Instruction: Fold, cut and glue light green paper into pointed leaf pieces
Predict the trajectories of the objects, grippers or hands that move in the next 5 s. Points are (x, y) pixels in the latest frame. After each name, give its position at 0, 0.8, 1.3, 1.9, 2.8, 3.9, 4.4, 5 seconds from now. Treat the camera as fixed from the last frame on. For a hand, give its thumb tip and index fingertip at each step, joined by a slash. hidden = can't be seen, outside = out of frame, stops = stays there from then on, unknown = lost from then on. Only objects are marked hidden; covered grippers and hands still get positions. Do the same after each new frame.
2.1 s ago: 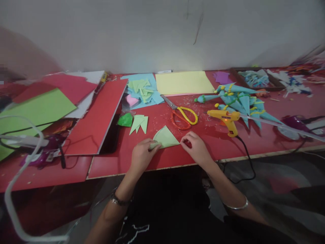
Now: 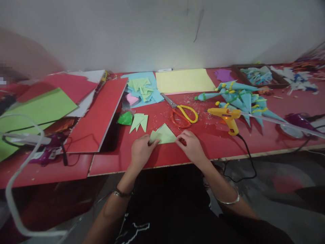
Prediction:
light green paper piece: (163, 136) (163, 136) (163, 136) (162, 136) (164, 137) (159, 138) (171, 143) (175, 145)
left hand: (158, 139)/(150, 147) (154, 142)/(147, 147) (150, 141)/(148, 142) (183, 164)/(180, 142) (155, 162)/(158, 145) (161, 150)/(164, 144) (160, 149)/(170, 146) (165, 154)/(164, 152)
right hand: (176, 140)/(177, 143) (180, 140)/(181, 143) (181, 140)/(180, 142) (180, 139)/(180, 142) (183, 140)/(179, 140) (167, 151)/(167, 151) (178, 150)/(173, 150) (174, 153)/(172, 152)

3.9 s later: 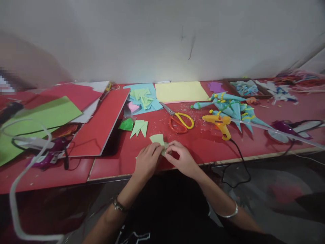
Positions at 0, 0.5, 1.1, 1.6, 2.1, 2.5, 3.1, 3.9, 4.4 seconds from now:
light green paper piece: (159, 142) (170, 146) (174, 149) stops
left hand: (160, 154)/(163, 148) (159, 153)/(169, 150) (164, 157)/(164, 156) (163, 156)/(159, 160) (161, 154)/(157, 159) (160, 156)/(160, 153) (156, 160)/(170, 154) (144, 164)/(158, 159) (160, 158)/(159, 157)
right hand: (166, 154)/(166, 154) (176, 154)/(171, 154) (173, 157)/(171, 156) (171, 152)/(175, 153) (171, 149)/(176, 151) (171, 148)/(177, 150) (173, 150)/(179, 148) (182, 148)/(185, 149) (183, 148)/(184, 148)

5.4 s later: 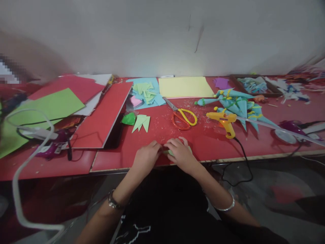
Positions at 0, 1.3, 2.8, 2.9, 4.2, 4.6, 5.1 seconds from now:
light green paper piece: (169, 153) (168, 153) (170, 153) (170, 153) (171, 151) (171, 150) (166, 140)
left hand: (158, 151)/(159, 151) (155, 152)/(157, 152) (157, 153)/(157, 156) (158, 152)/(156, 157) (151, 146)/(153, 144) (162, 151)/(161, 154) (153, 147)/(152, 155)
right hand: (167, 153)/(164, 149) (161, 151)/(163, 156) (163, 152)/(166, 159) (163, 152)/(166, 159) (166, 151)/(164, 154) (166, 152)/(162, 145) (170, 145)/(172, 131)

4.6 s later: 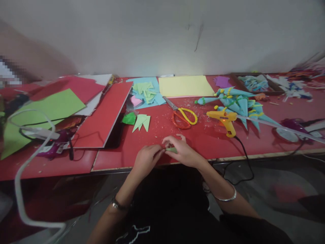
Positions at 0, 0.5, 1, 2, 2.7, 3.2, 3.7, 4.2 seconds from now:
light green paper piece: (171, 149) (166, 140) (163, 140) (164, 143) (162, 144) stops
left hand: (162, 150)/(162, 153) (153, 146)/(152, 154) (152, 150)/(149, 157) (158, 152)/(158, 152) (158, 149)/(153, 152) (157, 150)/(154, 150) (154, 149)/(149, 153) (150, 149)/(144, 154)
right hand: (166, 151)/(162, 145) (170, 144)/(173, 130) (166, 146)/(162, 136) (169, 150)/(168, 149) (168, 146)/(170, 148) stops

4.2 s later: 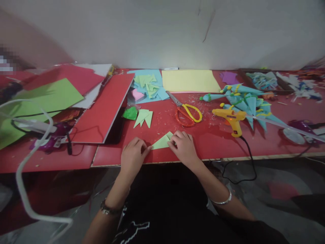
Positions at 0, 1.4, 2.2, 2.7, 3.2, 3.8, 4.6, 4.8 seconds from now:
light green paper piece: (162, 142) (162, 142) (168, 147) (159, 142) (164, 143) stops
left hand: (151, 146)/(145, 151) (145, 149)/(147, 147) (166, 149)/(164, 134) (159, 144)/(157, 140) (158, 152)/(159, 151) (158, 147)/(150, 155) (163, 160)/(168, 152) (168, 167)/(173, 155)
right hand: (167, 142)/(172, 146) (164, 146)/(167, 144) (175, 139)/(168, 143) (168, 155)/(161, 151) (173, 151)/(171, 150) (173, 147)/(175, 152) stops

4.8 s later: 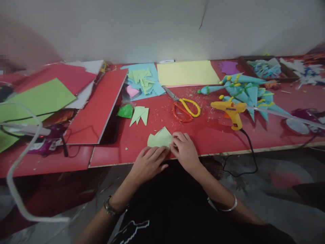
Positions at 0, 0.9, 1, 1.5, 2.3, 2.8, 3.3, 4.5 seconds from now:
light green paper piece: (160, 139) (162, 140) (162, 140) (162, 140) (164, 137) (169, 145) (166, 145) (170, 147)
left hand: (166, 164)/(171, 152) (147, 159)/(152, 150) (147, 159)/(152, 150) (146, 158)/(151, 150) (169, 157)/(167, 141) (159, 151)/(162, 150) (156, 147)/(150, 150) (159, 149)/(165, 145)
right hand: (171, 143)/(171, 147) (178, 145)/(180, 149) (179, 145)/(182, 150) (177, 153)/(169, 149) (174, 151)/(163, 145) (170, 151)/(171, 150) (166, 145)/(169, 148) (180, 142)/(171, 142)

